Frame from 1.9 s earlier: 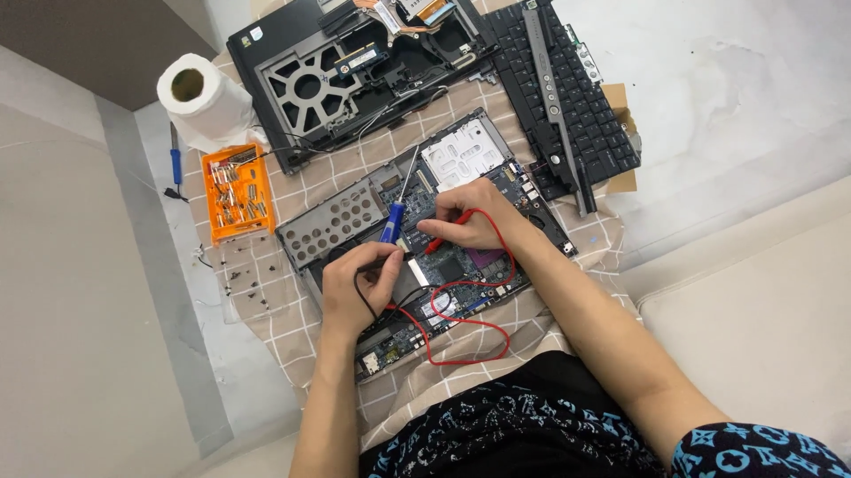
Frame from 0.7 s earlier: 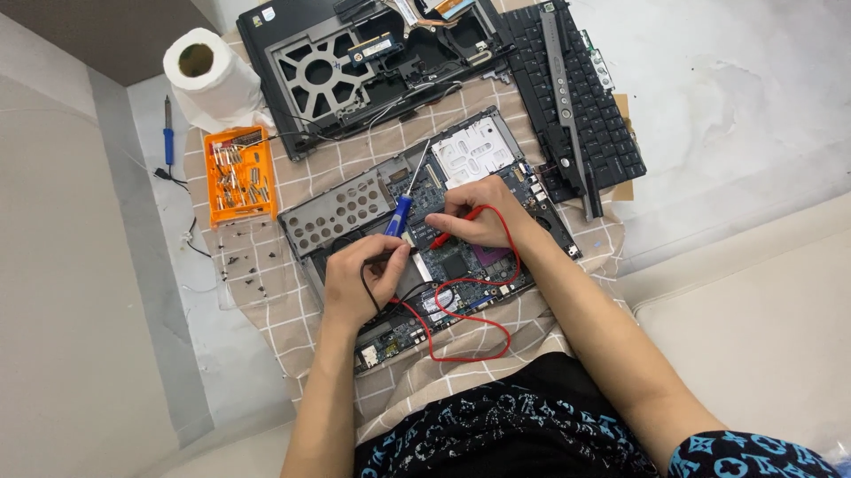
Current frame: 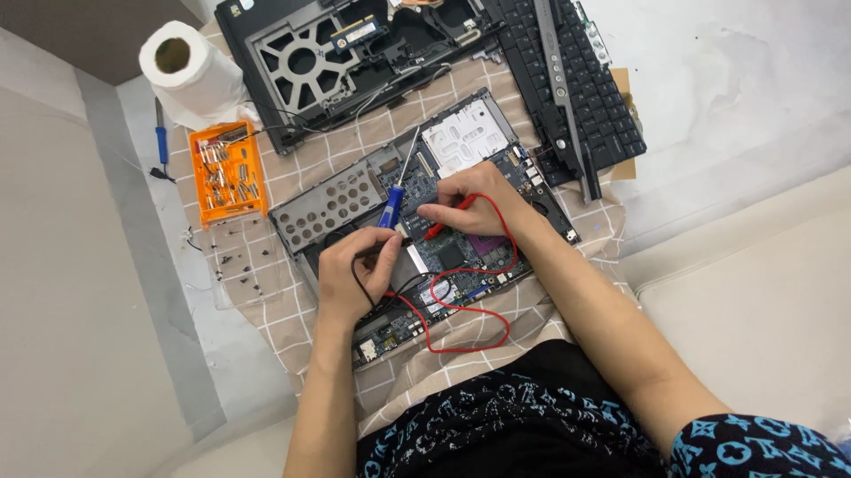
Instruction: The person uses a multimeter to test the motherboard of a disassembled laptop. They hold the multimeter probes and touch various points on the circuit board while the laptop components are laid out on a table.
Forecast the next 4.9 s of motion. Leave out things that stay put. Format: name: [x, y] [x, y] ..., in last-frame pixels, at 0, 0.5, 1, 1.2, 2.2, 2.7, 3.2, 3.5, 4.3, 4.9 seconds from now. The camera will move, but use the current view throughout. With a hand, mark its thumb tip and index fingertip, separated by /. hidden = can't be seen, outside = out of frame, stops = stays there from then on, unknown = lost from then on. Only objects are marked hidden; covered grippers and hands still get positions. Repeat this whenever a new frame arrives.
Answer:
red multimeter probe: [447, 220] [449, 219] [450, 220] [452, 220] [474, 224] [467, 203] [449, 221] [456, 219] [438, 222] [438, 219]
black multimeter probe: [376, 248] [379, 245] [380, 244] [381, 244] [378, 245] [356, 252] [300, 266] [321, 262] [336, 256] [350, 256]
left hand: [399, 235]/[401, 238] [399, 232]/[402, 237] [402, 231]/[403, 239] [398, 232]/[401, 239] [410, 232]/[408, 235] [386, 234]/[390, 241] [320, 243]/[336, 249] [349, 240]/[359, 247] [363, 233]/[371, 235] [375, 235]/[379, 233]
right hand: [420, 204]/[451, 215] [421, 204]/[452, 214] [423, 205]/[452, 216] [423, 213]/[459, 215] [439, 230]/[473, 226] [461, 180]/[448, 205] [428, 213]/[424, 222] [483, 160]/[441, 216] [426, 223]/[434, 220] [424, 216]/[440, 222]

